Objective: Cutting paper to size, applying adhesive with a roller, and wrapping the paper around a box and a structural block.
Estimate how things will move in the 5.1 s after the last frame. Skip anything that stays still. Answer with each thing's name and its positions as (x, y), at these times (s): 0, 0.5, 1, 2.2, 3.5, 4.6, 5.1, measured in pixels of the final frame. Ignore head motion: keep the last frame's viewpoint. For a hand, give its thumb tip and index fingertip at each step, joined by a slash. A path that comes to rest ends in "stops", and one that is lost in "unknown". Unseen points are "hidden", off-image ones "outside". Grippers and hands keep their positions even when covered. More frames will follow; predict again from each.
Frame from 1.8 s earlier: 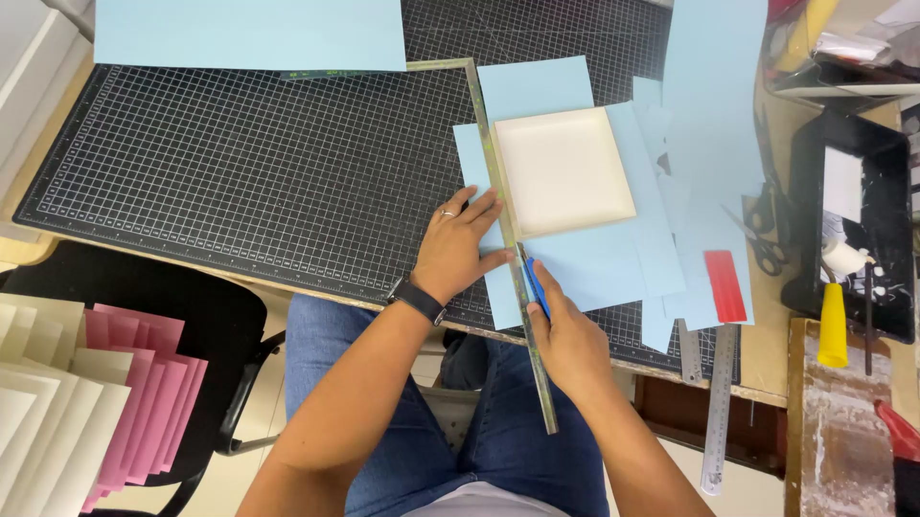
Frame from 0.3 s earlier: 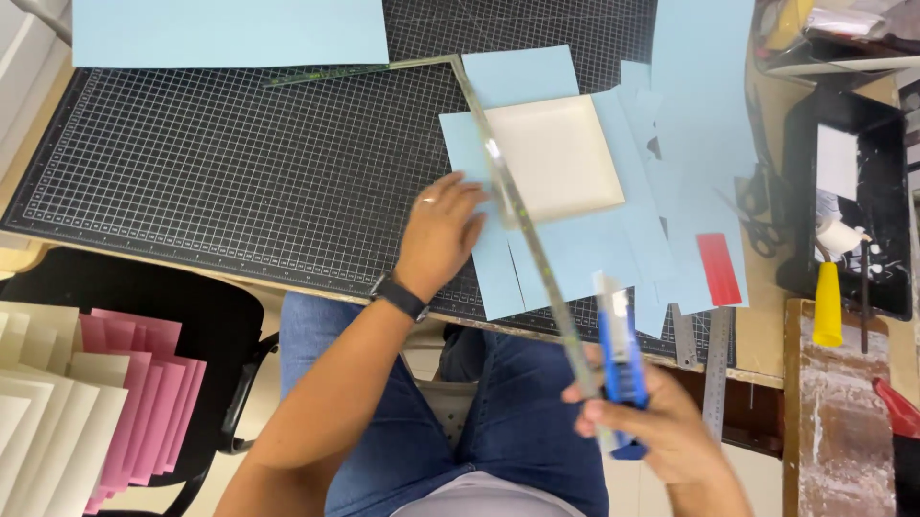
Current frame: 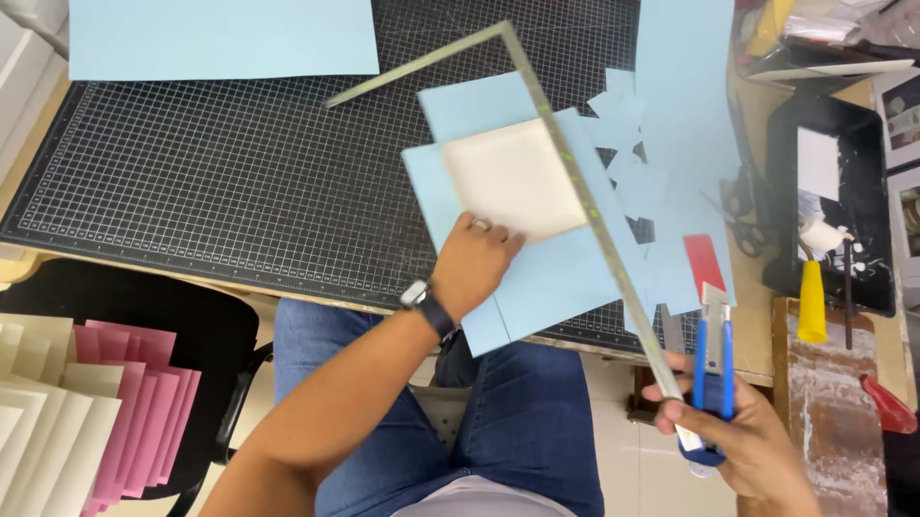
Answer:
blue utility knife: (712, 373) (641, 357) (615, 348) (556, 302) (590, 320) (537, 299) (624, 322)
L-shaped metal square ruler: (592, 215) (578, 231) (556, 251) (520, 261) stops
white box on light blue paper: (517, 184) (414, 203) (428, 198) (446, 201) stops
small light blue paper offcut: hidden hidden hidden hidden hidden (562, 270) (610, 274)
left hand: (501, 250)/(517, 239) (471, 249)/(473, 209) (512, 244)/(496, 197) (519, 285)/(517, 272) stops
right hand: (671, 408)/(667, 358) (610, 380)/(614, 344) (585, 374)/(589, 335) (544, 328)/(561, 282) (584, 350)/(594, 301) (538, 327)/(537, 279) (610, 347)/(628, 301)

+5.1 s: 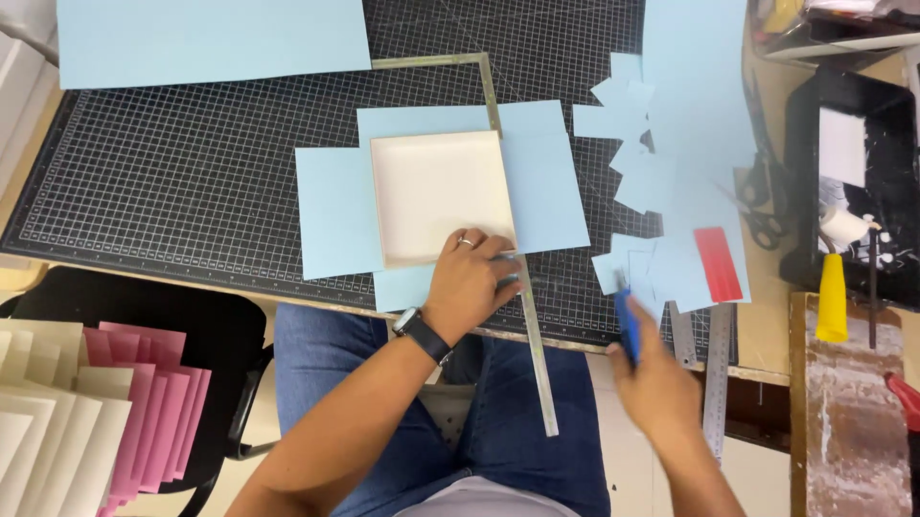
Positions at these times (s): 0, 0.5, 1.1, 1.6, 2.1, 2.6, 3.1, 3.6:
blue utility knife: (628, 322) (606, 178) (559, 112) (555, 161) (548, 143) (525, 131) (512, 142) (580, 158)
light blue paper offcut strip: hidden hidden hidden hidden hidden (531, 116) (531, 116) (578, 124)
left hand: (521, 284)/(518, 271) (487, 177)/(491, 126) (485, 172)/(486, 124) (482, 170)/(486, 120) (483, 171)/(486, 129) stops
right hand: (613, 347)/(633, 299) (585, 195)/(608, 180) (560, 143)/(568, 112) (544, 176)/(542, 150) (532, 174)/(543, 152) (519, 154)/(523, 113) (512, 172)/(511, 130) (567, 180)/(584, 141)

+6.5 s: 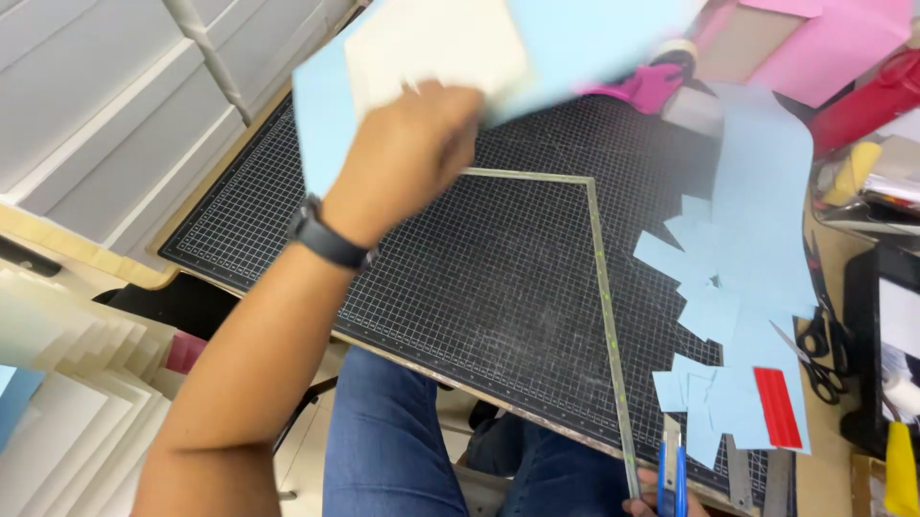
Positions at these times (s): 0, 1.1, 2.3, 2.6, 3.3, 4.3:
blue utility knife: (671, 474) (691, 419) (616, 430) (634, 406) (591, 370) (604, 447)
L-shaped metal square ruler: (611, 337) (618, 307) (578, 315) (580, 314) (575, 312) (580, 326)
white box on light blue paper: (436, 55) (502, 295) (517, 262) stops
left hand: (466, 125)/(462, 123) (539, 391)/(533, 323) (563, 283)/(566, 290) (564, 282)/(565, 289) (566, 291)/(567, 289) (565, 283)/(569, 290)
right hand: (632, 501)/(641, 474) (652, 437)/(655, 407) (600, 449)/(607, 427) (616, 426)/(638, 387) (585, 393)/(594, 349) (599, 483)/(609, 424)

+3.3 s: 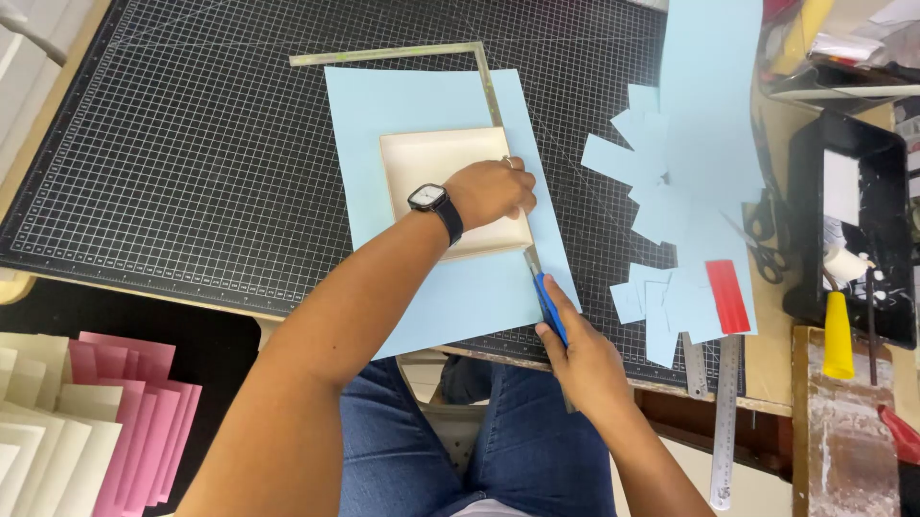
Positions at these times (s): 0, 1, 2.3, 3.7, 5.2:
blue utility knife: (549, 302) (569, 376) (525, 331) (497, 329) (488, 326)
L-shaped metal square ruler: (526, 237) (533, 251) (426, 216) (439, 232) (436, 230)
white box on light blue paper: (454, 194) (454, 194) (478, 186) (495, 176) (495, 176)
left hand: (514, 216)/(514, 213) (512, 207)/(518, 214) (434, 258)/(425, 235) (444, 258)/(430, 207) (446, 267)/(430, 212)
right hand: (545, 326)/(549, 279) (568, 412)/(573, 353) (495, 371)/(495, 327) (487, 359)/(504, 296) (476, 349)/(499, 288)

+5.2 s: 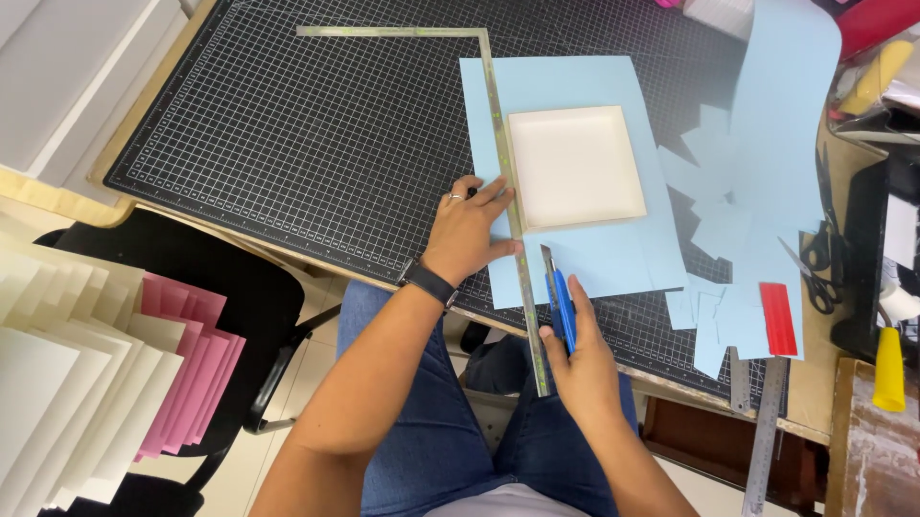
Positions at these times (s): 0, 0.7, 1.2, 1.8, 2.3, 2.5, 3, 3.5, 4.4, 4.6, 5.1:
blue utility knife: (561, 304) (537, 282) (533, 284) (553, 352) (711, 355) (700, 366) (660, 365) (627, 370) (645, 352) (639, 325) (622, 321)
L-shaped metal square ruler: (513, 213) (512, 212) (514, 206) (510, 217) (643, 214) (671, 227) (624, 241) (595, 268) stops
white box on light blue paper: (576, 168) (576, 168) (576, 168) (576, 168) (569, 172) (517, 177) (503, 177) (538, 193) stops
left hand: (519, 248)/(509, 195) (520, 247)/(510, 194) (521, 247)/(511, 193) (514, 228)/(509, 186) (534, 234)/(552, 229) (529, 250)/(530, 250) (554, 237)/(558, 207) (579, 260)/(598, 253) (606, 298)/(602, 281) (595, 300)/(592, 282) (592, 299)/(592, 281)
right hand: (546, 325)/(576, 271) (543, 314)/(545, 259) (542, 311)/(541, 258) (526, 375)/(544, 353) (676, 381)/(679, 336) (667, 386)/(677, 347) (633, 384)/(635, 358) (604, 397)/(613, 358) (629, 374)/(656, 326) (630, 348)/(641, 305) (615, 339)/(625, 295)

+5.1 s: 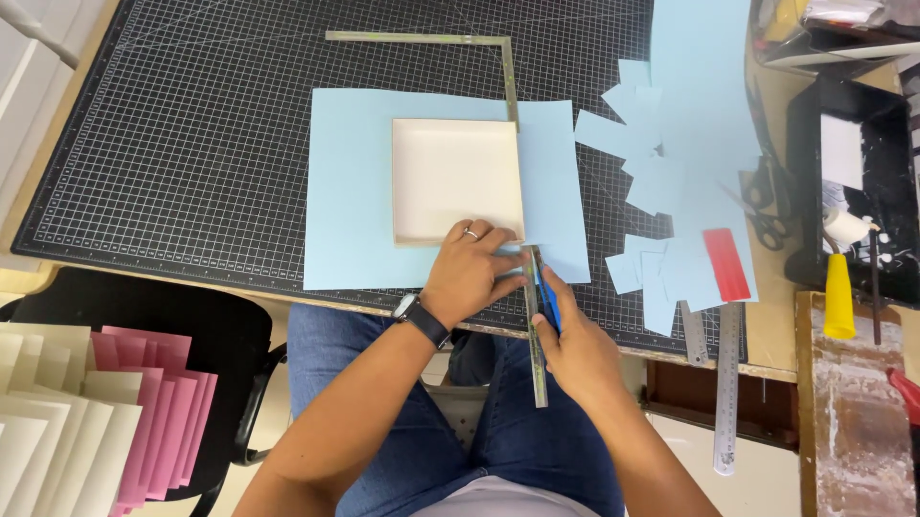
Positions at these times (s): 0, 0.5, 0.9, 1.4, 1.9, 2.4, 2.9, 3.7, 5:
blue utility knife: (548, 299) (547, 330) (596, 331) (612, 168) (609, 111) (572, 140) (542, 123) (562, 145) (535, 127)
small light blue paper offcut: (566, 263) (566, 263) (592, 265) (607, 259) (607, 259) hidden hidden hidden hidden
left hand: (523, 280)/(521, 262) (529, 279)/(525, 259) (527, 279)/(525, 260) (503, 165)/(514, 120) (502, 164)/(510, 111) (506, 164)/(513, 123) (508, 167)/(513, 125) stops
right hand: (542, 317)/(549, 272) (543, 353)/(548, 300) (584, 353)/(597, 303) (588, 178)/(610, 161) (585, 116)/(584, 101) (554, 166)/(561, 149) (538, 143)/(545, 108) (557, 161)/(564, 128) (529, 152)/(540, 112)

